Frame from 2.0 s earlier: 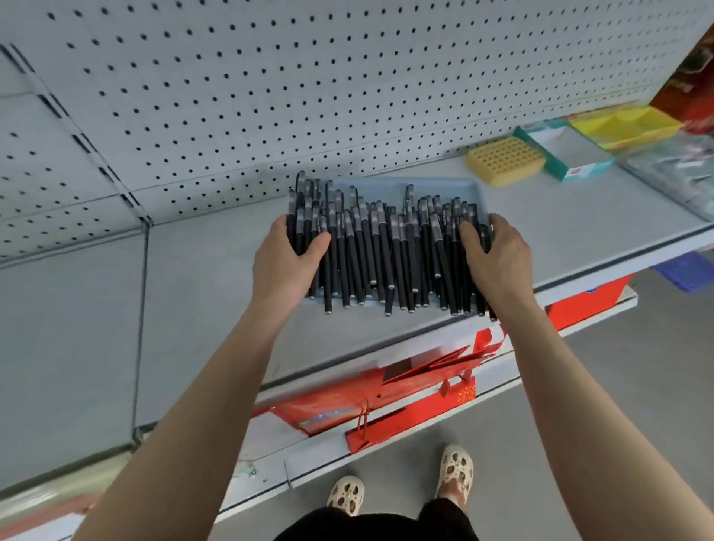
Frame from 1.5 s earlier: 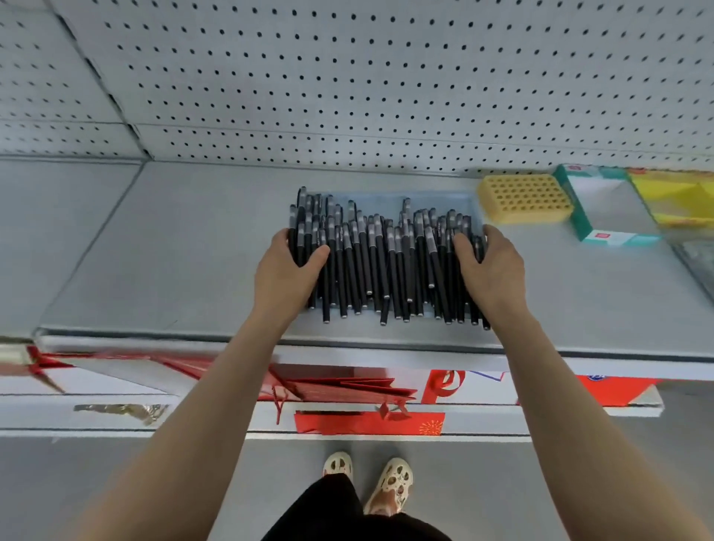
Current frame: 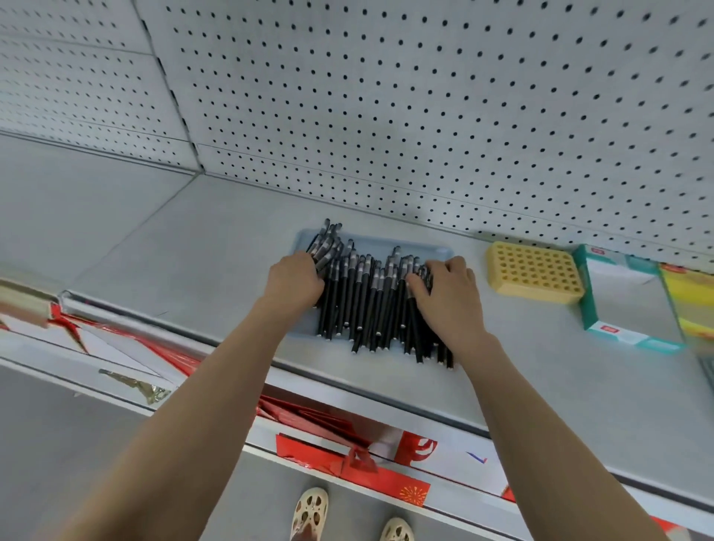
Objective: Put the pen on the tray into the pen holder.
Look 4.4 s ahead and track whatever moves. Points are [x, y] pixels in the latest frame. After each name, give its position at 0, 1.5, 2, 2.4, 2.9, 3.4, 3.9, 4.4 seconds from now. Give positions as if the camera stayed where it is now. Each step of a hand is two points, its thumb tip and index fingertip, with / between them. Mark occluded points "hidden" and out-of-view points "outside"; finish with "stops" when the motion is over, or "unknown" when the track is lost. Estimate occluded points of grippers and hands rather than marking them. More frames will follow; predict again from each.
bunch of black pens: [318, 252] [408, 227] [438, 251] [443, 249] [447, 253] [475, 252] [464, 259] [461, 250]
black pen: hidden [501, 217] [561, 215] [547, 207] [540, 206] [567, 196] stops
black pen: hidden hidden hidden hidden hidden [514, 235] [570, 205] [542, 207]
left hand: [312, 276]/[308, 272] [432, 228]/[423, 234] [457, 240]/[460, 252] [461, 242]/[467, 249] [467, 245]/[470, 249] [498, 243]/[497, 242] [482, 251]/[479, 247] [479, 238]/[481, 238]
right hand: [414, 271]/[427, 263] [506, 198]/[500, 209] [546, 198]/[542, 205] [533, 192]/[528, 200] [529, 193]/[524, 202] [519, 201]/[513, 218] [576, 187]/[571, 198] [544, 188]/[544, 193]

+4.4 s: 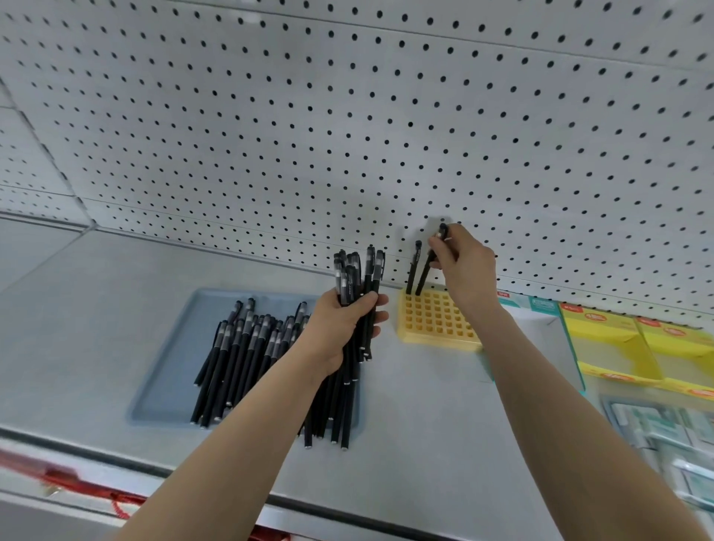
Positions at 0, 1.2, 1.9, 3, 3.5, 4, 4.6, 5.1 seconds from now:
bunch of black pens: [356, 309] [365, 315] [386, 307] [366, 310] [389, 314] [383, 328] [386, 313] [399, 316]
black pen: hidden hidden [417, 271] [456, 265] stops
black pen: hidden hidden hidden hidden [409, 303] [486, 271] [471, 265] [471, 274]
left hand: [372, 296]/[377, 294] [381, 296]/[382, 293] [407, 291]/[411, 288] [385, 293]/[384, 290] [411, 297]/[409, 298] [396, 312]/[401, 305] [400, 298]/[407, 294] [415, 302]/[418, 301]
right hand: [436, 239]/[438, 244] [467, 247]/[470, 250] [442, 249]/[432, 270] [464, 250]/[464, 255] [415, 269]/[416, 276] [506, 250]/[499, 246] [487, 241]/[484, 236] [467, 253]/[468, 251]

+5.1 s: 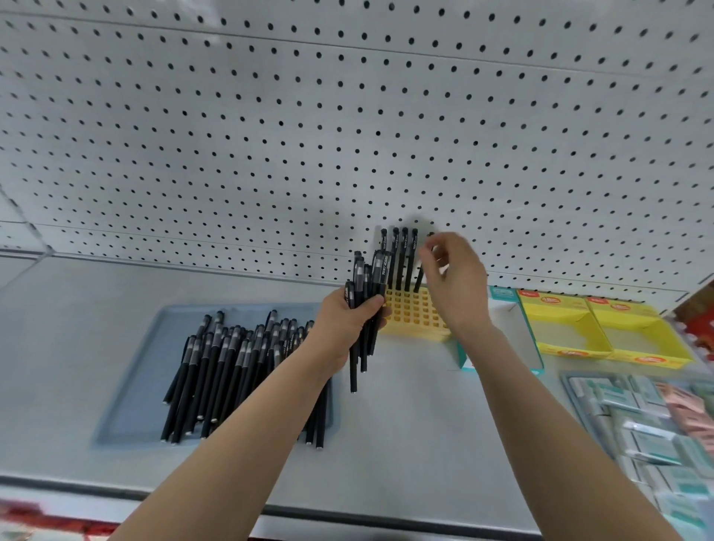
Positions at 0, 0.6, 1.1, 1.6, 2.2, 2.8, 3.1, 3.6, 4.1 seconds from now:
bunch of black pens: [365, 315] [350, 324] [351, 316] [358, 324] [342, 326] [359, 322] [362, 327] [349, 343] [360, 325]
black pen: hidden [451, 260] [434, 270] stops
black pen: hidden hidden hidden [440, 279] [447, 264] [451, 268] stops
black pen: hidden hidden hidden hidden hidden hidden [410, 320] [469, 273] [456, 278]
left hand: [378, 299]/[382, 298] [361, 300]/[362, 299] [362, 294]/[370, 290] [374, 303]/[387, 300] [358, 298]/[363, 301] [373, 298]/[389, 299] [384, 304]/[396, 302] [360, 336]/[358, 308] [368, 319]/[378, 306]
right hand: [422, 249]/[424, 246] [468, 235]/[460, 241] [448, 245]/[458, 237] [457, 248]/[457, 253] [455, 242]/[457, 240] [427, 247]/[428, 249] [421, 268]/[416, 274] [484, 243]/[480, 246] [466, 244]/[467, 247]

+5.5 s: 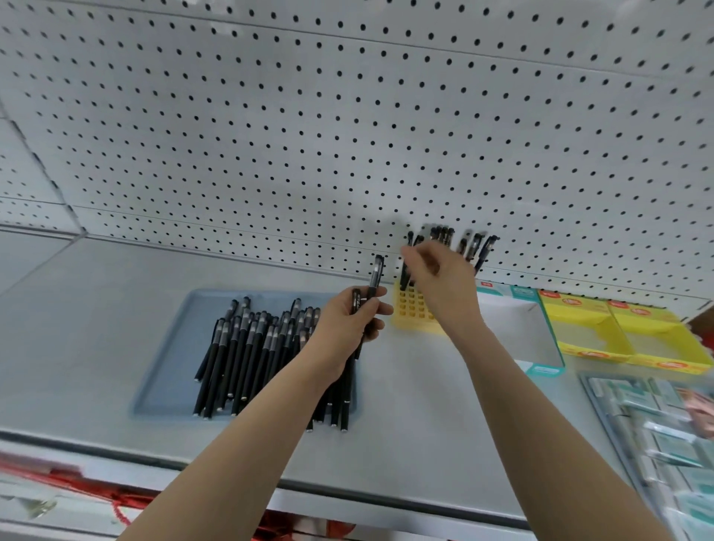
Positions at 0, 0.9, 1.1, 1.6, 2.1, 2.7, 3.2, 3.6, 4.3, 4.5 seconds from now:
bunch of black pens: hidden hidden hidden hidden hidden hidden hidden [236, 329] [239, 318] [232, 282]
black pen: hidden [366, 340] [363, 338] [415, 312] [456, 257] [440, 272] hidden hidden hidden hidden
left hand: [373, 301]/[384, 294] [362, 301]/[378, 296] [359, 297]/[377, 291] [400, 282]/[405, 271] [397, 327]/[406, 312] [384, 327]/[394, 301] [272, 354]/[219, 320] [247, 349]/[222, 326] [234, 343]/[228, 329] [240, 313]/[232, 287]
right hand: [405, 249]/[407, 259] [437, 237]/[439, 243] [428, 245]/[432, 255] [402, 304]/[399, 304] [451, 253]/[452, 264] [437, 274]/[443, 269] [287, 342]/[302, 316] [286, 350]/[300, 321] [289, 321]/[296, 305] [263, 266]/[256, 244]

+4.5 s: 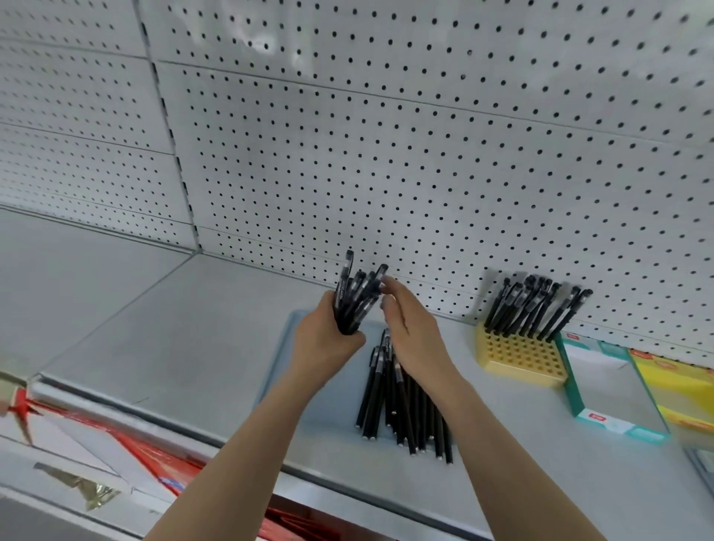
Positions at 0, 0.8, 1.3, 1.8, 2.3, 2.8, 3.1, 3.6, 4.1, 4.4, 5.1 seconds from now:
bunch of black pens: [351, 307] [354, 319] [405, 330] [438, 334] [452, 337] [471, 356] [468, 358] [464, 354] [471, 351] [484, 361] [458, 357]
black pen: hidden [379, 336] [537, 320] [540, 315] [536, 315] hidden hidden hidden hidden hidden hidden
black pen: hidden hidden hidden hidden hidden [508, 356] [578, 322] [549, 316] [546, 318] hidden hidden
black pen: hidden hidden hidden hidden hidden hidden hidden hidden hidden [509, 356] [560, 316]
left hand: [356, 336]/[351, 311] [377, 328]/[366, 307] [430, 327]/[421, 326] [459, 329]/[455, 336] [474, 334]/[462, 330] [500, 358]/[489, 350] [491, 356]/[480, 351] [496, 354]/[479, 347] [504, 352]/[490, 346] [517, 364]/[506, 352] [487, 356]/[473, 352]
right hand: [389, 296]/[379, 275] [376, 309]/[372, 303] [549, 313]/[550, 311] [548, 311]/[546, 303] [537, 316]/[534, 313] [516, 332]/[504, 342] [588, 315]/[579, 322] [553, 309]/[550, 318] [546, 315]/[545, 331] [516, 337]/[507, 348] [568, 305]/[564, 315]

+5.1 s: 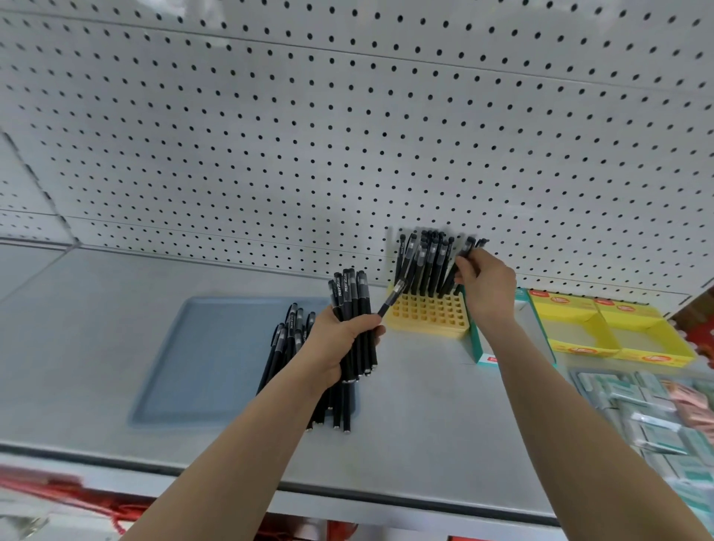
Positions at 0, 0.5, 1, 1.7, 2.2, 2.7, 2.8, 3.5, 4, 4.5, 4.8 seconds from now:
bunch of black pens: [354, 325] [358, 323] [369, 329] [374, 325] [390, 331] [379, 338] [377, 338] [380, 333] [346, 339] [345, 337] [345, 332]
black pen: [386, 307] [389, 304] [467, 291] [461, 272] hidden hidden hidden hidden hidden hidden hidden
black pen: hidden hidden hidden hidden [408, 330] [492, 269] [484, 270] hidden hidden hidden hidden
black pen: hidden hidden hidden hidden hidden hidden hidden hidden [437, 269] [411, 272] [407, 272]
left hand: [380, 320]/[371, 317] [381, 317]/[374, 313] [392, 324]/[379, 318] [399, 318]/[386, 308] [417, 329]/[401, 304] [401, 339]/[396, 329] [398, 337]/[393, 327] [406, 332]/[392, 315] [364, 326]/[360, 321] [365, 329]/[363, 319] [362, 323]/[357, 313]
right hand: [463, 256]/[461, 267] [458, 270]/[464, 273] [480, 276]/[476, 282] [463, 263]/[466, 275] [412, 301]/[407, 304] [504, 260]/[499, 268] [493, 262]/[491, 269] [428, 286]/[429, 302] [441, 253]/[443, 258] [408, 261]/[411, 266] [427, 325]/[447, 331]

